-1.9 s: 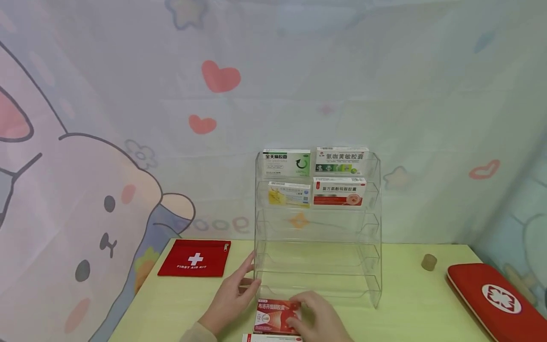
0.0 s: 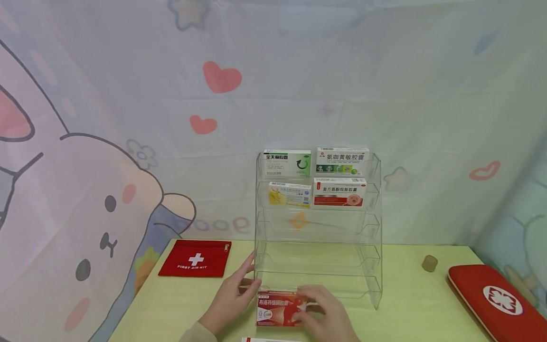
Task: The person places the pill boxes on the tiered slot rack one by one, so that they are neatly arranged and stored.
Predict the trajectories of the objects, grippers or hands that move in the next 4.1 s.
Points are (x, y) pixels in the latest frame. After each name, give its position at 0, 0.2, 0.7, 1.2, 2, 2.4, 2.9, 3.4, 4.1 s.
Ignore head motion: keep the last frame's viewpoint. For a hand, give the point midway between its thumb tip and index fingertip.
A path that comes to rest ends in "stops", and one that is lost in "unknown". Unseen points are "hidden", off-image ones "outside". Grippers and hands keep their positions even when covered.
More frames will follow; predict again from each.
red pill box: (280, 309) (286, 293) (297, 257) (297, 217) (290, 221) (287, 224) stops
right hand: (290, 295) (296, 284) (308, 251) (308, 216) (298, 217) (295, 219) (295, 219) (298, 221) (294, 265)

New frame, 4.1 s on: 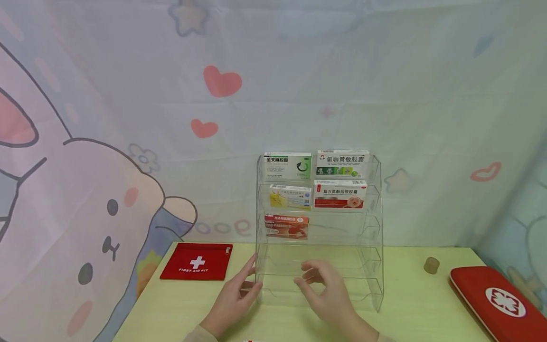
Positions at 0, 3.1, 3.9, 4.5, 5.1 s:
white and red pill box: hidden (276, 337) (311, 289) (344, 216) hidden
right hand: (295, 268) (292, 323) (322, 285) (356, 218) unknown

